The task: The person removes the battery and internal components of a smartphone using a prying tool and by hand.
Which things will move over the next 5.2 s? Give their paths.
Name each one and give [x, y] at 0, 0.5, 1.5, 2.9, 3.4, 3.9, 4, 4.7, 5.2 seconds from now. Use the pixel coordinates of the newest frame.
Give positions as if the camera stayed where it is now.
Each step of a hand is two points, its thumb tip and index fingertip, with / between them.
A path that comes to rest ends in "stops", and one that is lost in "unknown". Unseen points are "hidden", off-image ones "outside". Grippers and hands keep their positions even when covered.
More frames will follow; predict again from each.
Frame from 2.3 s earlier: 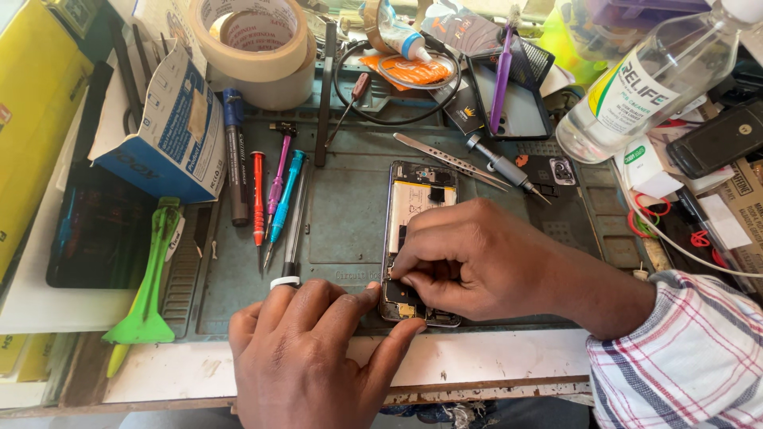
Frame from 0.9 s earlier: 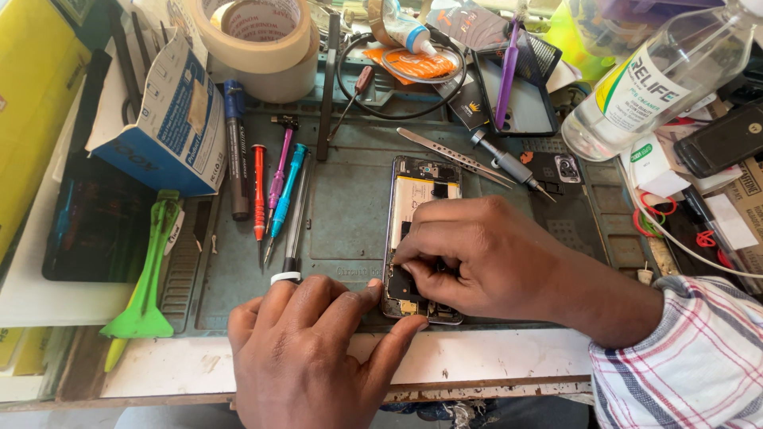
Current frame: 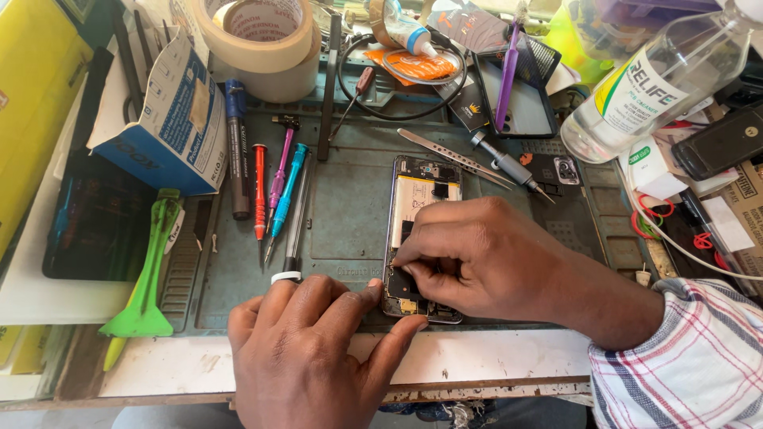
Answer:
left hand: [413, 326]/[370, 290] [413, 327]/[370, 293] [408, 322]/[372, 292] [409, 339]/[377, 263] [410, 356]/[373, 263] [369, 345]/[349, 285] [376, 343]/[357, 298] [310, 300]/[327, 267] [348, 312]/[360, 250]
right hand: [414, 274]/[402, 263] [417, 290]/[410, 279] [418, 297]/[411, 287] [415, 305]/[409, 296] [417, 310]/[408, 302] [410, 296]/[398, 289] [401, 304]/[389, 300] [405, 281]/[398, 271] [414, 303]/[405, 292]

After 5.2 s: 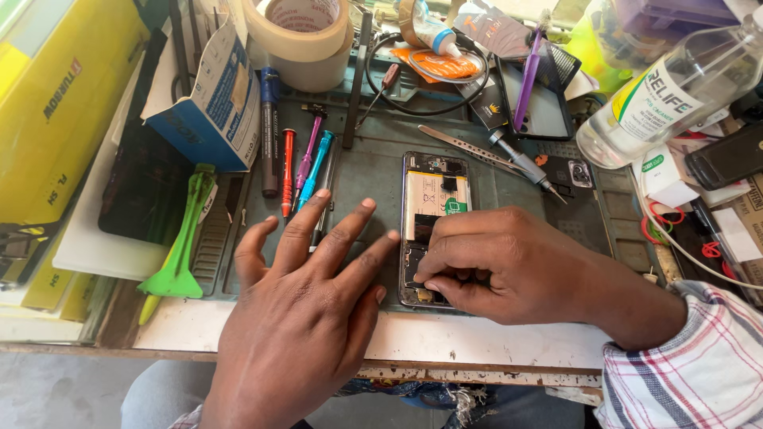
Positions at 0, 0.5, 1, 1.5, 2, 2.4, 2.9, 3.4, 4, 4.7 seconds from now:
left hand: [371, 291]/[387, 234] [376, 288]/[402, 222] [373, 294]/[398, 228] [373, 293]/[398, 229] [372, 295]/[398, 228] [399, 324]/[391, 291] [410, 350]/[406, 295] stops
right hand: [435, 288]/[426, 277] [434, 303]/[427, 296] [451, 290]/[426, 291] [444, 287]/[424, 286] [453, 286]/[432, 288] [442, 253]/[434, 244] [438, 261]/[429, 254] [440, 252]/[432, 242] [434, 235]/[430, 228] [430, 210]/[430, 200]

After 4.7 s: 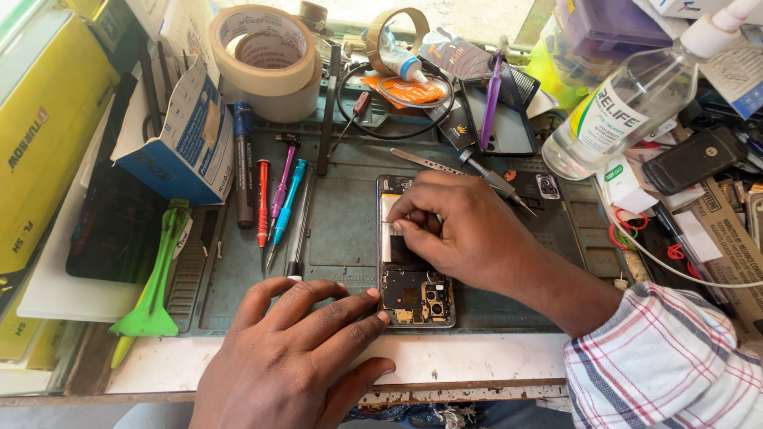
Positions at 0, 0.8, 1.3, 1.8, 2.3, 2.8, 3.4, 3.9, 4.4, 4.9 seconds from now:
left hand: [384, 369]/[378, 318] [383, 375]/[376, 315] [387, 363]/[366, 323] [383, 356]/[364, 316] [378, 362]/[370, 305] unknown
right hand: [398, 229]/[398, 219] [416, 186]/[417, 181] [425, 216]/[426, 211] [415, 252]/[386, 236] [408, 276]/[400, 266] [411, 269]/[402, 257] [407, 272]/[396, 262] [411, 274]/[402, 265] [411, 297]/[402, 289] [413, 310]/[407, 304]

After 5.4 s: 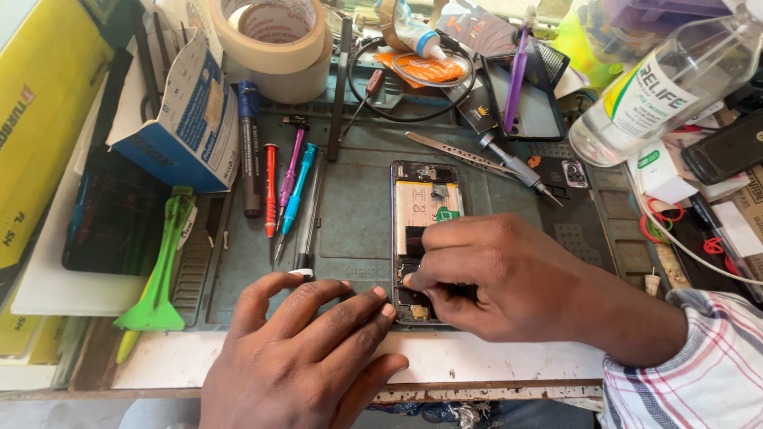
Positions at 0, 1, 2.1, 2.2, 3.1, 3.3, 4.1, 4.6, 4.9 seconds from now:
left hand: [398, 358]/[385, 309] [397, 358]/[383, 312] [396, 359]/[378, 316] [396, 360]/[380, 318] [408, 371]/[380, 266] [403, 370]/[384, 265] [409, 368]/[388, 263] [409, 368]/[387, 265] [441, 352]/[387, 264]
right hand: [432, 297]/[421, 286] [433, 291]/[424, 279] [435, 329]/[423, 320] [437, 320]/[420, 311] [436, 307]/[420, 298] [440, 310]/[417, 306] [451, 302]/[423, 307] [453, 298]/[436, 302] [494, 151]/[492, 150]

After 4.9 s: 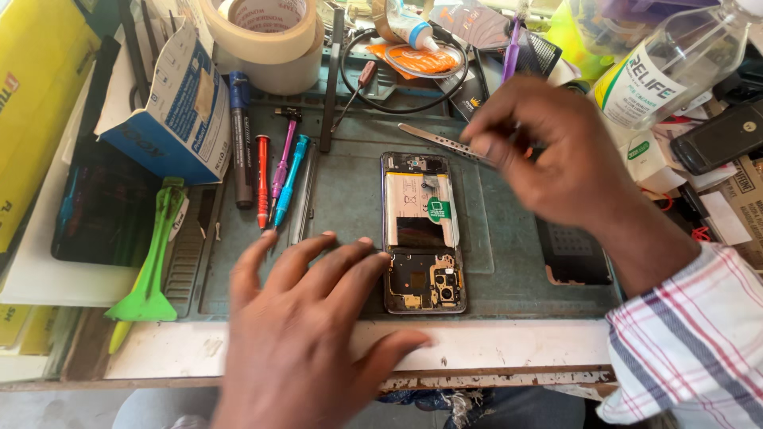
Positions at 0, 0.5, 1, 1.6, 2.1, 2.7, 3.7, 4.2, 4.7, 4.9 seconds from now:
opened smartphone: [421, 231] [430, 227] [437, 217] [455, 267] [443, 268] stops
left hand: [428, 336]/[375, 251] [466, 280]/[395, 177] [435, 253]/[412, 154] [411, 305]/[480, 215] [360, 334]/[352, 261] [399, 385]/[362, 290] [394, 375]/[357, 293] stops
right hand: [481, 140]/[479, 139] [491, 117]/[495, 107] [494, 114]/[496, 104] [483, 128]/[488, 119] [442, 183]/[416, 155] [402, 235]/[386, 222] [398, 249]/[382, 240] [397, 245]/[384, 238] [397, 238]/[382, 228] [394, 252]/[379, 242]

